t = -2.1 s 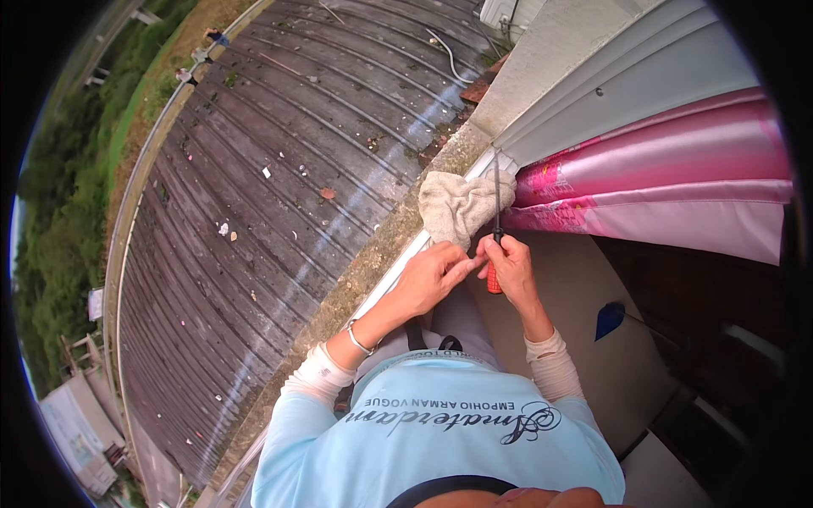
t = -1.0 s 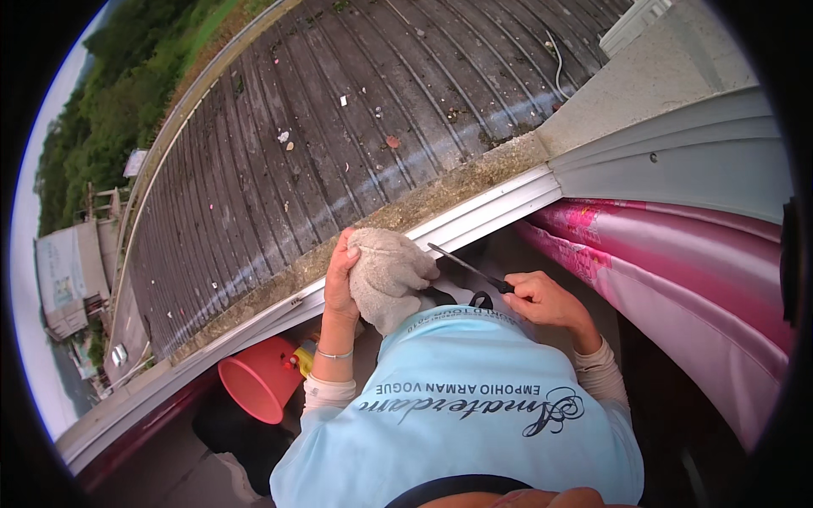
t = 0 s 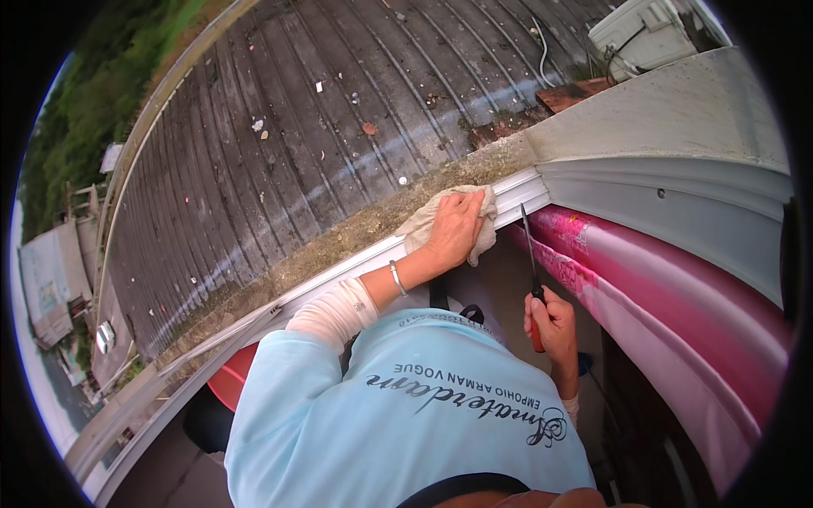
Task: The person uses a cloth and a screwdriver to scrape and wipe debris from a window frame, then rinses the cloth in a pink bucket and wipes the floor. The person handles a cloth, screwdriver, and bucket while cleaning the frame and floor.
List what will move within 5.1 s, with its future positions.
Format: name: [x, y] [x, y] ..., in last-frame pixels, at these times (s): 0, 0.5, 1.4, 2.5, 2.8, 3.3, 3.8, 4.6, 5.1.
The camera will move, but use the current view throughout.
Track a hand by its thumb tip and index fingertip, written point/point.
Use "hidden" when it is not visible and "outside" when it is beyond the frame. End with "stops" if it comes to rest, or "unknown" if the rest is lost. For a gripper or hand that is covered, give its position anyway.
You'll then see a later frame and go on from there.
beige cloth: [450, 222] [501, 181] [483, 223] [509, 214] [522, 214] [519, 200] [511, 195] [504, 210] [528, 194]
red-handled screwdriver: [536, 286] [541, 299] [534, 309] [530, 293] [534, 292] [564, 273] [517, 266] [503, 248] [503, 190]
left hand: [478, 221]/[481, 192] [498, 137]/[512, 137] [501, 227]/[521, 216] [534, 191]/[538, 160] [533, 214]/[543, 182] [560, 158]/[548, 143] [511, 185]/[529, 156] [490, 236]/[477, 209] [499, 198]/[503, 182]
right hand: [533, 300]/[528, 315] [536, 313]/[527, 326] [526, 319]/[515, 330] [533, 294]/[519, 303] [535, 292]/[534, 306] [566, 270]/[559, 282] [519, 259]/[514, 270] [507, 239]/[513, 246] [505, 177]/[510, 174]

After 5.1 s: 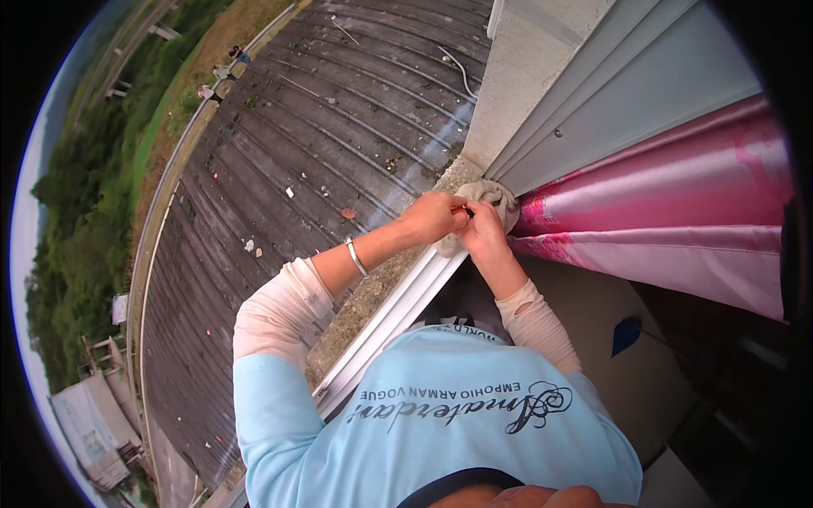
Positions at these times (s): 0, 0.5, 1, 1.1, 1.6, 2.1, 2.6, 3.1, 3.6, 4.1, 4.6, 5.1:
beige cloth: [485, 203] [481, 209] [485, 207] [488, 208] [480, 262] [467, 247] [475, 221] [473, 215] [463, 253] [468, 234] [463, 227] [451, 250]
red-handled screwdriver: [466, 211] [465, 238] [485, 235] [485, 245] [517, 307] [482, 276] [502, 241] [481, 259] [502, 260] [512, 223] [483, 242] [480, 238]
left hand: [463, 219]/[462, 205] [461, 256]/[459, 229] [469, 273]/[467, 235] [461, 266]/[463, 228] [498, 274]/[499, 250] [465, 247]/[467, 222] [486, 212]/[492, 195] [458, 241]/[468, 208] [478, 225]/[482, 209] [496, 215]/[496, 187] [473, 235]/[473, 203] [464, 235]/[467, 209]
right hand: [464, 200]/[466, 196] [463, 230]/[468, 240] [473, 237]/[471, 255] [477, 238]/[475, 256] [507, 311]/[507, 322] [481, 264]/[487, 270] [499, 223]/[502, 230] [475, 256]/[479, 276] [497, 242]/[503, 246] [505, 206]/[514, 200] [478, 223]/[478, 240] [473, 220]/[480, 219]

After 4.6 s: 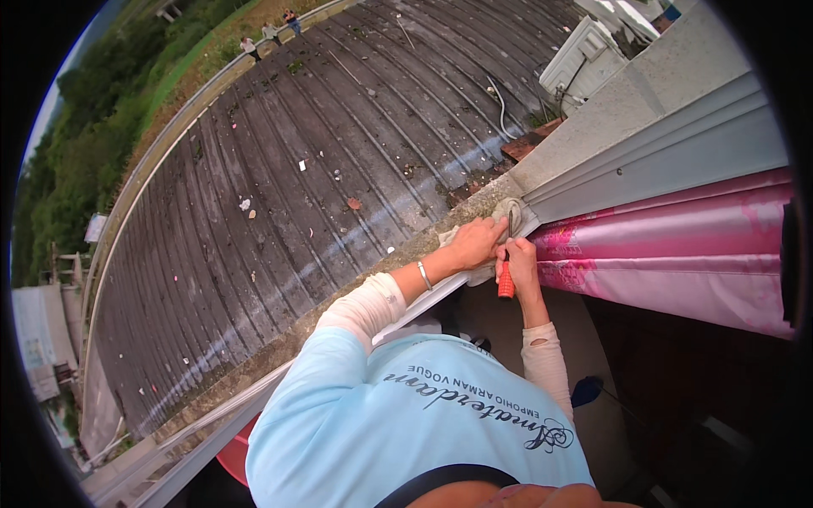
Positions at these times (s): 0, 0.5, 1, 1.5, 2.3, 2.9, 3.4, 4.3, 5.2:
beige cloth: [489, 239] [473, 257] [477, 246] [485, 226] [438, 251] [449, 258] [461, 272] [476, 246] [484, 243]
red-handled screwdriver: [507, 257] [506, 251] [503, 239] [493, 256] [463, 290] [532, 309] [516, 317] [493, 255] [514, 246]
left hand: [496, 249]/[505, 220] [489, 246]/[498, 224] [498, 222]/[513, 207] [497, 231]/[516, 208] [441, 231]/[441, 214] [441, 248]/[439, 239] [460, 253]/[483, 239] [486, 240]/[502, 225] [504, 227]/[502, 205]
right hand: [507, 238]/[503, 253] [504, 234]/[510, 235] [505, 227]/[505, 224] [496, 239]/[490, 252] [455, 272]/[458, 285] [523, 297]/[531, 319] [505, 300]/[514, 326] [495, 240]/[499, 240] [513, 230]/[514, 231]

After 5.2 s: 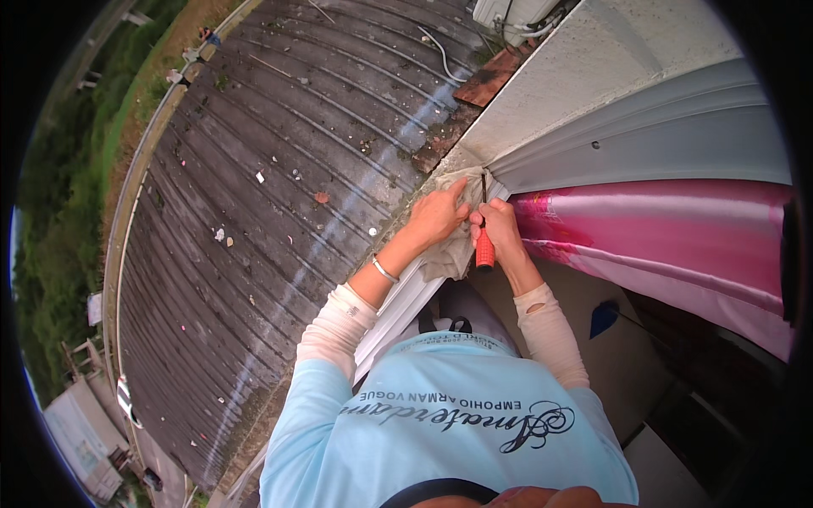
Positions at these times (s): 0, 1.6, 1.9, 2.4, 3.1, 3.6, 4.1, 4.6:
beige cloth: [451, 229] [403, 261] [439, 239] [446, 236] [445, 237] [463, 219] [434, 274] [448, 238]
red-handled screwdriver: [484, 225] [439, 266] [474, 243] [480, 233] [476, 222] [500, 230] [473, 269] [493, 226]
left hand: [468, 206]/[461, 179] [409, 263]/[414, 263] [448, 231]/[440, 216] [457, 230]/[453, 213] [457, 226]/[457, 213] [465, 231]/[469, 217] [435, 263]/[450, 256] [464, 219]/[463, 203]
right hand: [479, 207]/[480, 208] [428, 256]/[433, 272] [465, 232]/[468, 239] [475, 220]/[476, 225] [472, 204]/[473, 207] [494, 201]/[494, 218] [463, 262]/[467, 277] [486, 209]/[486, 217]

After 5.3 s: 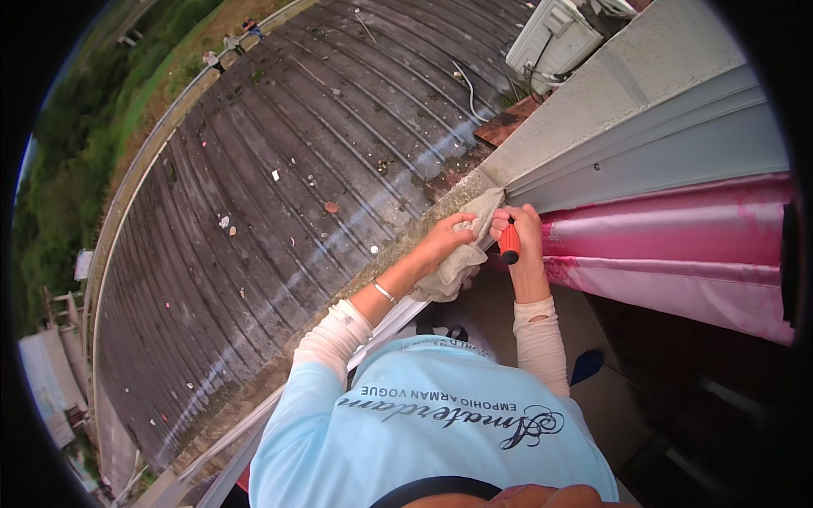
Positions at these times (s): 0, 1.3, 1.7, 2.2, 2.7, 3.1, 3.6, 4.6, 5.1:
beige cloth: [460, 249] [454, 253] [452, 247] [471, 270] [470, 260] stops
red-handled screwdriver: [509, 226] [491, 226] [511, 271] [504, 271] [612, 205] [575, 174] [554, 172] [511, 194] [519, 203]
left hand: [474, 235]/[477, 219] [460, 233]/[465, 214] [453, 234]/[468, 209] [495, 233]/[497, 245] [479, 249]/[475, 247] [468, 249]/[465, 246] stops
right hand: [507, 207]/[517, 208] [497, 206]/[505, 206] [507, 254]/[512, 259] [502, 285]/[505, 289] [624, 222]/[641, 235] [599, 170]/[610, 178] [576, 165]/[584, 177] [527, 197]/[528, 200] [518, 205]/[522, 189]

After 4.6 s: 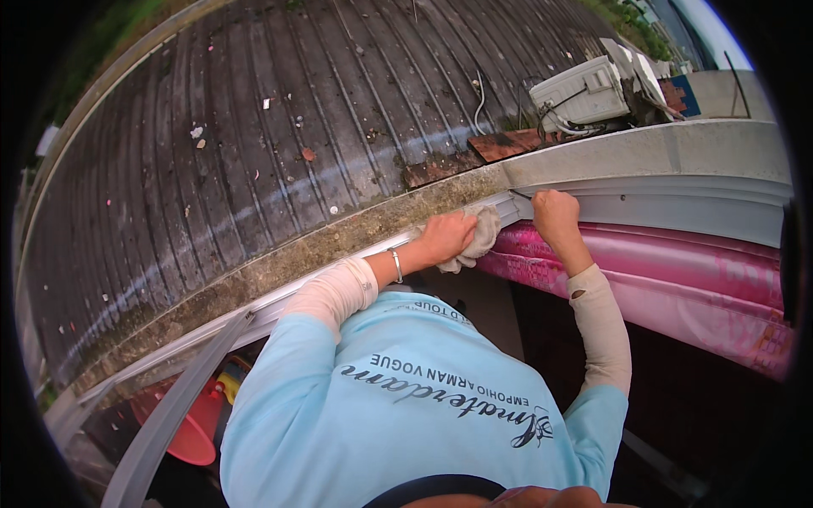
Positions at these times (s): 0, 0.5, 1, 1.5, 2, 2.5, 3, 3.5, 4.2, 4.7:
red-handled screwdriver: [528, 198] [536, 207] [567, 205] [547, 210] [546, 189] [543, 212] [548, 216] [545, 181] [532, 185] [551, 209]
right hand: [542, 206]/[541, 209] [535, 209]/[542, 197] [559, 202]/[557, 203] [541, 206]/[541, 207] [537, 183]/[536, 185] [538, 213]/[539, 212] [537, 214]/[538, 214] [534, 172]/[535, 174] [522, 176]/[523, 180] [546, 204]/[544, 207]

